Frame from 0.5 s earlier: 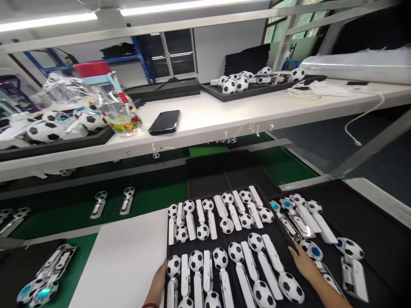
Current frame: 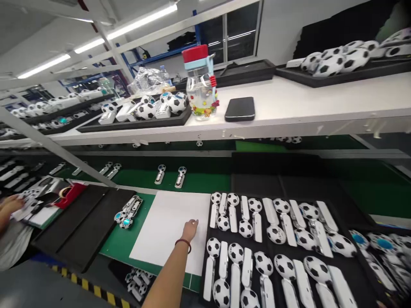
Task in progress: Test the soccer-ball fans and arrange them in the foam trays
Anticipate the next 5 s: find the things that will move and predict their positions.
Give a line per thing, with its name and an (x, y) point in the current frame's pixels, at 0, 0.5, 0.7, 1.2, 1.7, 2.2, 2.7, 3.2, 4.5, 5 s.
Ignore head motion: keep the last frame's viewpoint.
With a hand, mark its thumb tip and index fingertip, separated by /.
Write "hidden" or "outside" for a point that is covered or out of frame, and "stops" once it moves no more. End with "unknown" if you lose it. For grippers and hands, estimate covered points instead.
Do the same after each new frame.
soccer-ball handheld fan: (160, 174) (160, 174) (159, 167) (153, 168) (169, 189) (265, 300) hidden hidden outside outside
soccer-ball handheld fan: (180, 176) (180, 176) (180, 176) (185, 177) (217, 206) outside outside outside outside outside
left hand: (199, 221)/(197, 220) (169, 180)/(166, 179) (166, 175)/(163, 175) (167, 175)/(167, 176) (172, 186)/(182, 194) (246, 285)/(237, 244) outside/(262, 264) outside/(265, 273) outside/(266, 281) outside/(267, 291)

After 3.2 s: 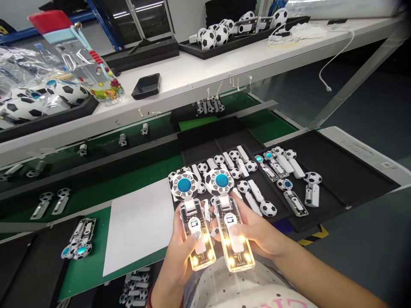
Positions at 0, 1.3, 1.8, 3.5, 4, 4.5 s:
soccer-ball handheld fan: (192, 217) (193, 224) (190, 230) hidden (205, 190) (204, 192)
soccer-ball handheld fan: (229, 218) (229, 222) (228, 228) hidden (266, 189) (269, 194)
left hand: (200, 227)/(189, 200) (199, 242)/(191, 205) (197, 251)/(191, 209) unknown
right hand: (230, 228)/(218, 193) (236, 234)/(219, 193) (236, 254)/(221, 194) unknown

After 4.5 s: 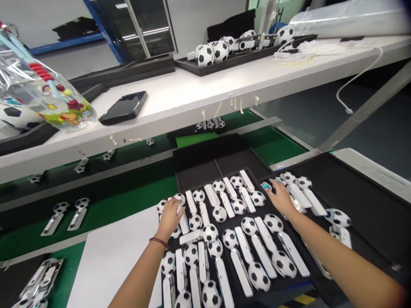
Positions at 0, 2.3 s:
black foam tray with rows of fans: (228, 244) (219, 244)
left hand: (183, 207)/(183, 201) (168, 245)/(165, 244)
right hand: (269, 188)/(271, 180) (269, 205)/(268, 200)

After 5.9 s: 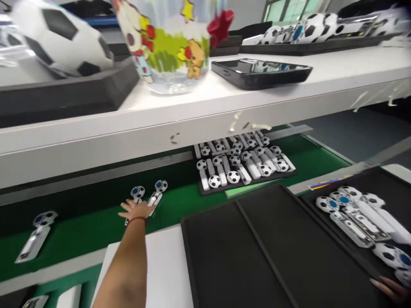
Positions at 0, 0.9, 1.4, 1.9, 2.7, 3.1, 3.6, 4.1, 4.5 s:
soccer-ball handheld fan: (135, 201) outside hidden hidden hidden hidden hidden hidden hidden
soccer-ball handheld fan: (156, 196) (218, 262) outside outside outside outside outside outside outside

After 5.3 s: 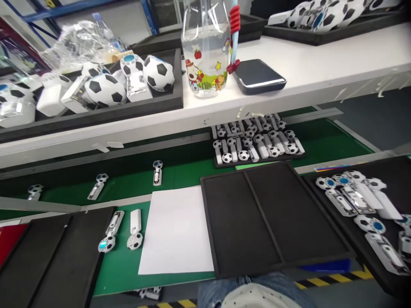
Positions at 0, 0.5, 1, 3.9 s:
soccer-ball handheld fan: (210, 198) (211, 190) (206, 189) (206, 189)
soccer-ball handheld fan: (234, 204) (230, 196) (217, 195) (217, 195)
soccer-ball handheld fan: (157, 172) (157, 172) (166, 165) (236, 197)

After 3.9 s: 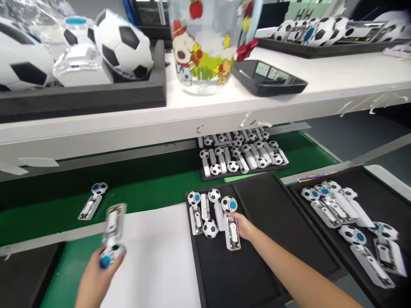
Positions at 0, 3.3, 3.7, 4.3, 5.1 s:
soccer-ball handheld fan: (231, 222) hidden outside outside outside

